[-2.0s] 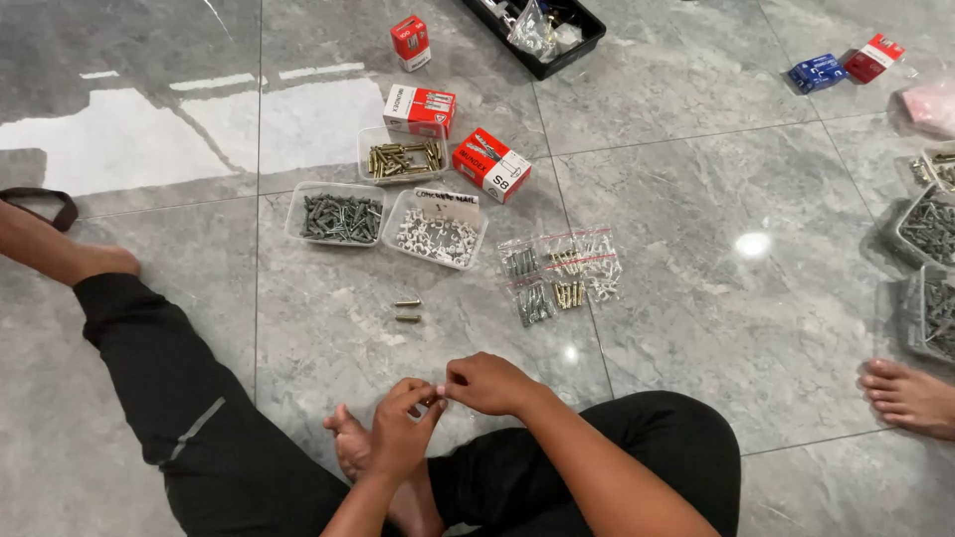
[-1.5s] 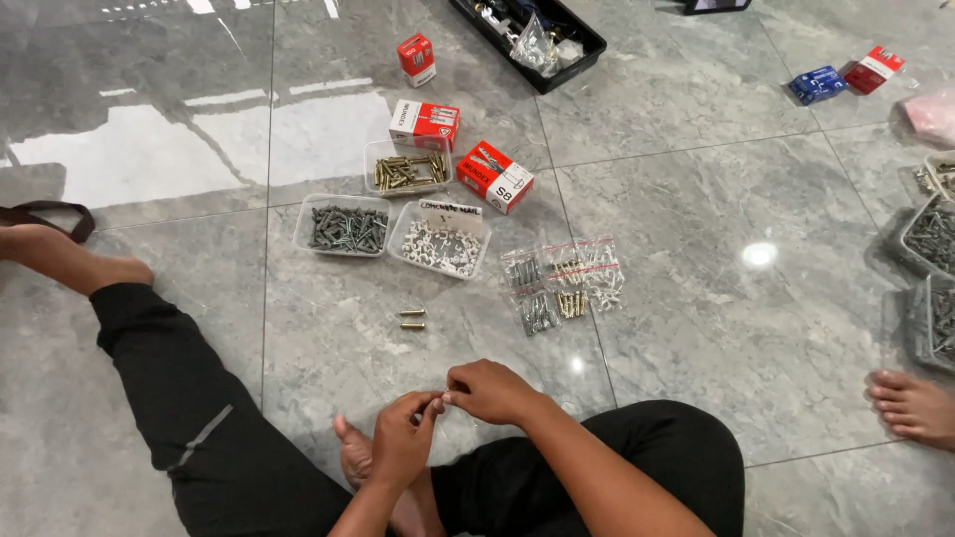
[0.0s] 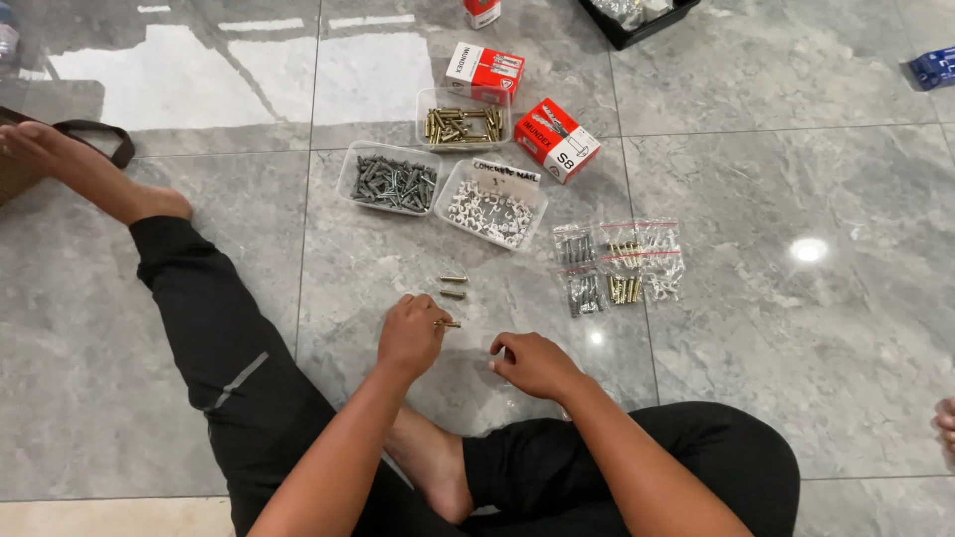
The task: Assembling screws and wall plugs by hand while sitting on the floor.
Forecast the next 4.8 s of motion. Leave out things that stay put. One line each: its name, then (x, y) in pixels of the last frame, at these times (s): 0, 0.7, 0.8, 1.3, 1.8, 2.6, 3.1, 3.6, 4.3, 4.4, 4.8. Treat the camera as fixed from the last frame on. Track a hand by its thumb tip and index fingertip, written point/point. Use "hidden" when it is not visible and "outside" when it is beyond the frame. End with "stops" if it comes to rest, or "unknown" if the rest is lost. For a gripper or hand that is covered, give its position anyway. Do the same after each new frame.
brass sleeve anchor with screw: (449, 324) (449, 310) (450, 310) (444, 325) (445, 320) (449, 311) stops
left hand: (439, 326)/(447, 324) (442, 315)/(446, 309) (440, 317)/(445, 307) (436, 332)/(438, 318) (433, 319)/(437, 318) (435, 318)/(441, 308) (446, 248)/(447, 235) (446, 142)/(448, 132) (440, 132)/(442, 137) (440, 128)/(441, 133) (451, 115)/(445, 125)
right hand: (495, 368)/(496, 359) (491, 366)/(493, 357) (493, 366)/(494, 356) (658, 276)/(621, 258) (514, 373)/(513, 357) (517, 367)/(516, 351) (516, 366)/(516, 351) (518, 358)/(512, 346) (516, 360)/(508, 354) stops

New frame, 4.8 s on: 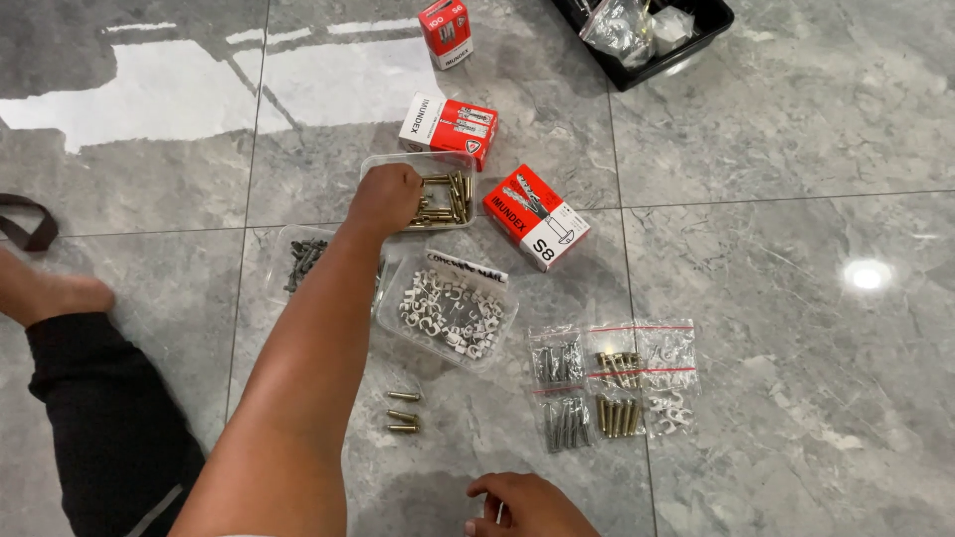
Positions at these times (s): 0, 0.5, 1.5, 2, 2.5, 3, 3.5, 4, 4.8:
brass sleeve anchor: hidden hidden (483, 455) (475, 512) (463, 532) outside outside outside outside
left hand: (408, 182)/(398, 197) (427, 203)/(427, 209) (469, 450)/(443, 463) (363, 535)/outside outside outside outside outside outside
right hand: (466, 527)/(468, 497) (469, 525)/(467, 499) (489, 454)/(487, 453) (490, 510)/(488, 489) (479, 523)/(475, 500) outside/(474, 536) outside outside outside/(461, 528)

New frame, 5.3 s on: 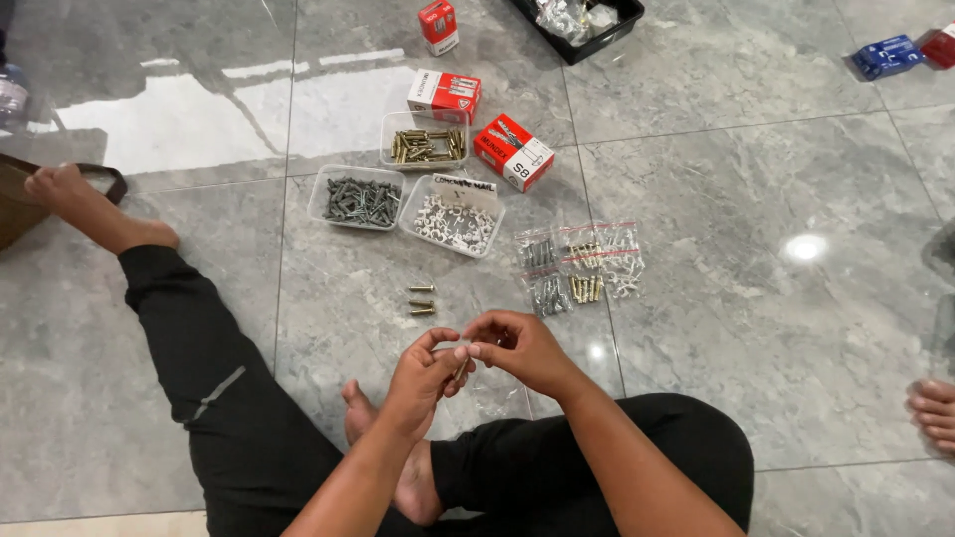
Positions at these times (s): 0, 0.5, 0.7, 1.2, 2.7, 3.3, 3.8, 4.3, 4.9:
brass sleeve anchor: (463, 355) (466, 343) (482, 318) (485, 318) (488, 332) (487, 335) (480, 331) stops
left hand: (463, 350)/(455, 339) (465, 316)/(467, 316) (456, 267)/(460, 271) (435, 136)/(440, 147) (408, 107)/(417, 111) (414, 152)/(410, 150) (424, 156)/(415, 157) stops
right hand: (466, 352)/(465, 340) (474, 342)/(474, 329) (489, 319)/(492, 311) (494, 317)/(495, 315) (498, 328)/(496, 327) (497, 333)/(497, 329) (488, 328)/(490, 326) stops

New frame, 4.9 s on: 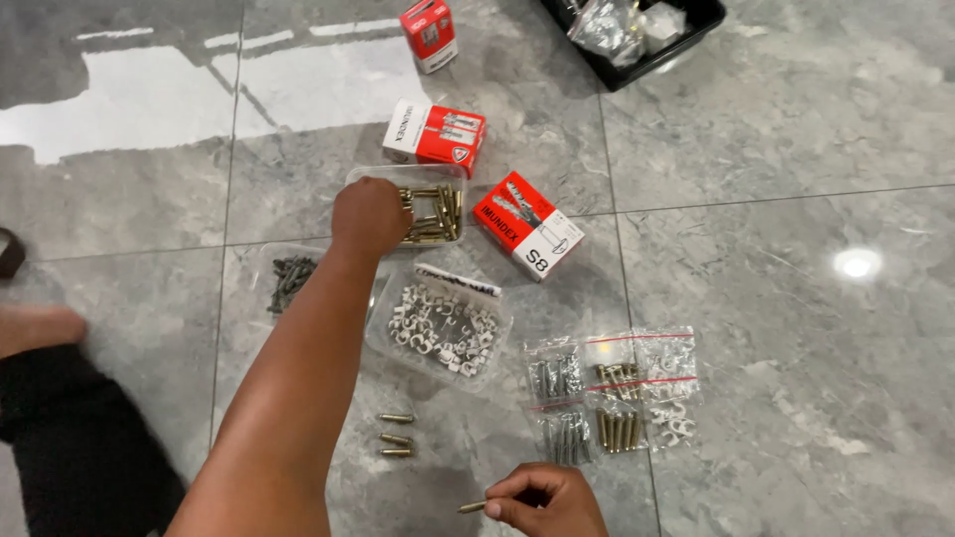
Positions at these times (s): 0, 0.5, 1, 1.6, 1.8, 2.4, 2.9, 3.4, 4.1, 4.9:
brass sleeve anchor: (473, 507) (472, 498) (471, 508) outside outside outside outside outside outside outside
small metal screw: hidden hidden (447, 487) outside outside outside outside outside hidden hidden
left hand: (410, 215)/(388, 219) (421, 198)/(418, 212) (444, 490)/(442, 492) outside outside outside outside outside outside/(416, 521) outside
right hand: (484, 500)/(486, 496) (482, 498)/(486, 489) (487, 516)/(491, 500) outside outside outside outside outside outside outside

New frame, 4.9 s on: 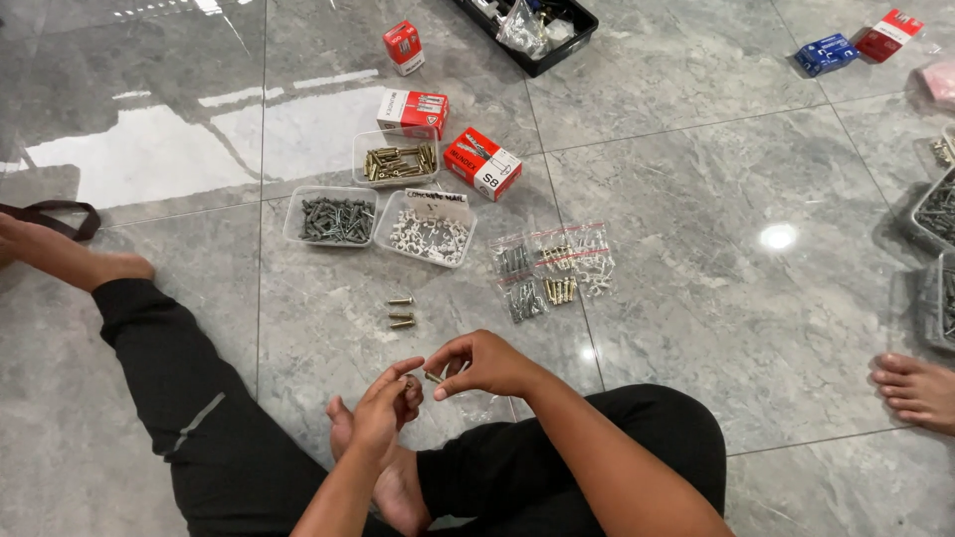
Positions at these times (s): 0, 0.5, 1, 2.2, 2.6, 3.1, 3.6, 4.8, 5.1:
brass sleeve anchor: (434, 377) (435, 377) (434, 390) (428, 393) (422, 375) (417, 371) stops
left hand: (404, 380)/(425, 362) (422, 378)/(425, 376) (419, 385)/(425, 380) (416, 391)/(424, 385) (406, 382)/(414, 379) stops
right hand: (434, 399)/(427, 374) (437, 396)/(426, 373) (438, 409)/(424, 385) (435, 409)/(430, 391) (425, 380)/(430, 372) (421, 377)/(432, 371) (417, 376)/(432, 369) (422, 355)/(455, 384) (422, 366)/(441, 388)

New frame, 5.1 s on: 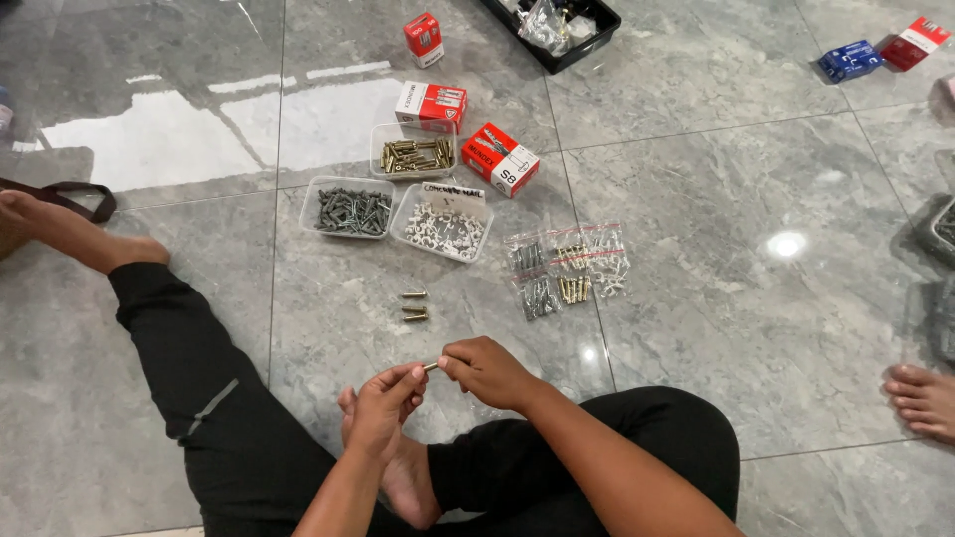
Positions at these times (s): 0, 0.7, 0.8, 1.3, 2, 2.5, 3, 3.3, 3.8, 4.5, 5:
brass sleeve anchor: (431, 365) (427, 366) (430, 364) (430, 369) (432, 367) (426, 374) (414, 344) (423, 335) (419, 328) stops
left hand: (419, 371)/(425, 366) (417, 369)/(422, 366) (417, 367)/(421, 366) (420, 373)/(423, 367) (423, 374)/(422, 366) (430, 377)/(428, 369) (406, 351)/(413, 334) (413, 338)/(419, 337) (383, 351)/(388, 342) outside outside
right hand: (438, 360)/(456, 383) (433, 362)/(459, 374) (439, 366)/(451, 370) (436, 364)/(450, 375) (436, 356)/(457, 375) (432, 365)/(440, 399) (457, 367)/(466, 375) (458, 369)/(467, 376) (468, 363)/(475, 366) (485, 358)/(491, 359) (485, 360)/(492, 361)

